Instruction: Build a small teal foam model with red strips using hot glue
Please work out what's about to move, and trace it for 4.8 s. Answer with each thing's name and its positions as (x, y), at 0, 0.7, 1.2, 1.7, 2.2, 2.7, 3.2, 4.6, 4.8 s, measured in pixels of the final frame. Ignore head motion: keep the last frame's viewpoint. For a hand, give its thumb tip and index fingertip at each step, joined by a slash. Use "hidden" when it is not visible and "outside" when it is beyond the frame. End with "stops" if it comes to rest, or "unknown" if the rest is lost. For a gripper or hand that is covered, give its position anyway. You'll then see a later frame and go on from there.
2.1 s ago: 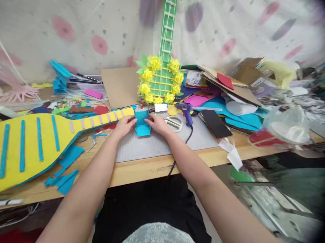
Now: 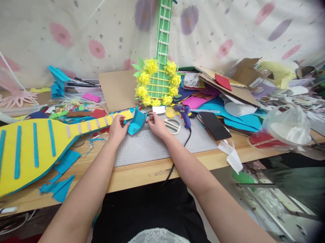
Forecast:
flat teal foam square: hidden hidden hidden hidden (146, 99) (134, 117) (137, 118) stops
left hand: (129, 124)/(125, 118) (127, 120)/(126, 116) (127, 120)/(127, 117) (130, 121)/(129, 117) (126, 125)/(128, 116) (139, 121)/(131, 112) (139, 124)/(133, 116) stops
right hand: (148, 121)/(147, 114) (155, 107)/(153, 104) (160, 109)/(158, 109) (162, 105)/(160, 107) (155, 97)/(156, 96) (143, 112)/(143, 112) (146, 110)/(148, 108) (145, 115)/(140, 116) (145, 115)/(140, 115)

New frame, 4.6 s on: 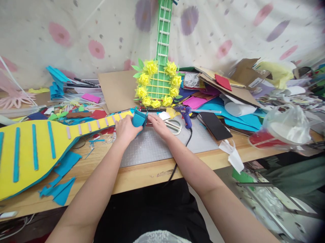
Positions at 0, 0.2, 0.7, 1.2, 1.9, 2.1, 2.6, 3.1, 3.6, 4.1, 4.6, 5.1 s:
left hand: (140, 126)/(134, 120) (140, 126)/(134, 120) (141, 126)/(134, 120) (142, 125)/(135, 118) (133, 131)/(131, 117) (134, 130)/(132, 115) (142, 134)/(131, 112) (141, 133)/(131, 112) (143, 134)/(132, 112) (141, 133)/(131, 112) (132, 122)/(124, 110) (122, 120)/(116, 110)
right hand: (146, 116)/(141, 116) (146, 116)/(141, 116) (146, 117)/(140, 115) (146, 117)/(140, 116) (143, 123)/(141, 119) (144, 122)/(143, 118) (145, 124)/(144, 118) (144, 126)/(144, 117) (144, 128)/(145, 115) (145, 127)/(146, 114) (161, 119)/(155, 111) (159, 129)/(159, 127)

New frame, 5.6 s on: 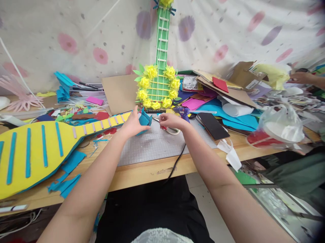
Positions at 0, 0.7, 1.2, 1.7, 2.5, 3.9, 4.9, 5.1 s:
small red strip: (162, 128) (153, 119) (153, 117) (152, 118) (150, 121) stops
left hand: (149, 128)/(139, 107) (148, 121)/(137, 108) (147, 119)/(142, 110) (149, 118)/(148, 117) (147, 120)/(146, 121) stops
right hand: (160, 125)/(159, 126) (153, 118)/(152, 121) (154, 117)/(153, 119) (152, 119)/(153, 120) (152, 121)/(151, 122) (151, 120)/(149, 122) stops

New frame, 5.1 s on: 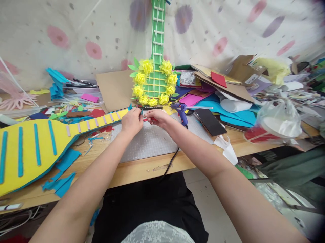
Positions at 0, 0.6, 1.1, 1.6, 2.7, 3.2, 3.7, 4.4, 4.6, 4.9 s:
curved teal foam model: (140, 116) (140, 116) (140, 115) (139, 116) (139, 117) (133, 121) (133, 121) (133, 121) (134, 121) (136, 122)
left hand: (141, 115)/(142, 116) (140, 116)/(141, 116) (140, 116)/(140, 116) (140, 117)/(139, 118) (140, 116)/(139, 118) (129, 106)/(128, 100) (128, 103)/(125, 96) (127, 111)/(128, 105) (129, 111)/(130, 106) (136, 116)/(137, 111)
right hand: (145, 116)/(147, 117) (144, 115)/(144, 118) (145, 115)/(144, 117) (142, 116)/(143, 118) (144, 114)/(145, 115) (147, 108)/(146, 114) (151, 118)/(149, 118) (152, 120)/(149, 121) (152, 121)/(152, 119) (150, 123)/(152, 117)

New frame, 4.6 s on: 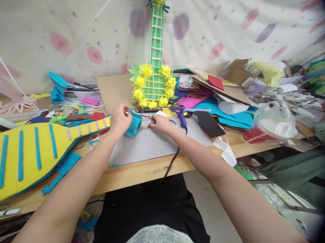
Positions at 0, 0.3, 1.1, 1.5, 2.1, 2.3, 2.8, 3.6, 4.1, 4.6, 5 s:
small red strip: (149, 126) (149, 125) (145, 124) (144, 123) (144, 123) (144, 123) (144, 123) (144, 122) (144, 122) (143, 120) (142, 119)
left hand: (129, 114)/(130, 109) (136, 119)/(137, 114) (140, 118)/(138, 115) (141, 120)/(140, 121) (140, 123)/(140, 121) (140, 123)/(140, 122) (140, 123)/(140, 122) (140, 118)/(141, 118) (141, 118)/(141, 118) (139, 115)/(139, 115) (138, 116)/(138, 116)
right hand: (151, 123)/(151, 121) (150, 125)/(152, 119) (150, 125)/(145, 126) (145, 124)/(143, 125) (144, 123)/(144, 125) (144, 123)/(144, 125) (144, 122)/(145, 125) (144, 122)/(144, 124) (144, 122)/(146, 124) (142, 119)/(143, 120) (141, 120)/(142, 122)

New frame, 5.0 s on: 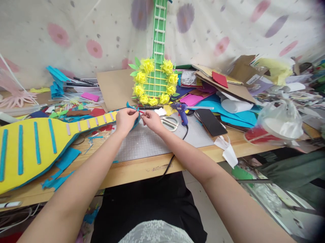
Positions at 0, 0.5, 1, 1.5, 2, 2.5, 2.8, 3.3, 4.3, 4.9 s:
left hand: (138, 112)/(138, 112) (137, 112)/(137, 112) (138, 112)/(137, 111) (137, 111)/(137, 111) (138, 111)/(138, 111) (138, 111)/(138, 111) (138, 110)/(137, 111) (139, 111)/(140, 112) (123, 117)/(124, 116) (133, 126)/(134, 125)
right hand: (141, 117)/(142, 118) (141, 116)/(142, 118) (142, 115)/(142, 117) (142, 115)/(143, 117) (142, 115)/(142, 116) (144, 117)/(147, 118) (145, 122)/(147, 120) (142, 116)/(142, 116) (153, 117)/(152, 118) (147, 122)/(148, 120)

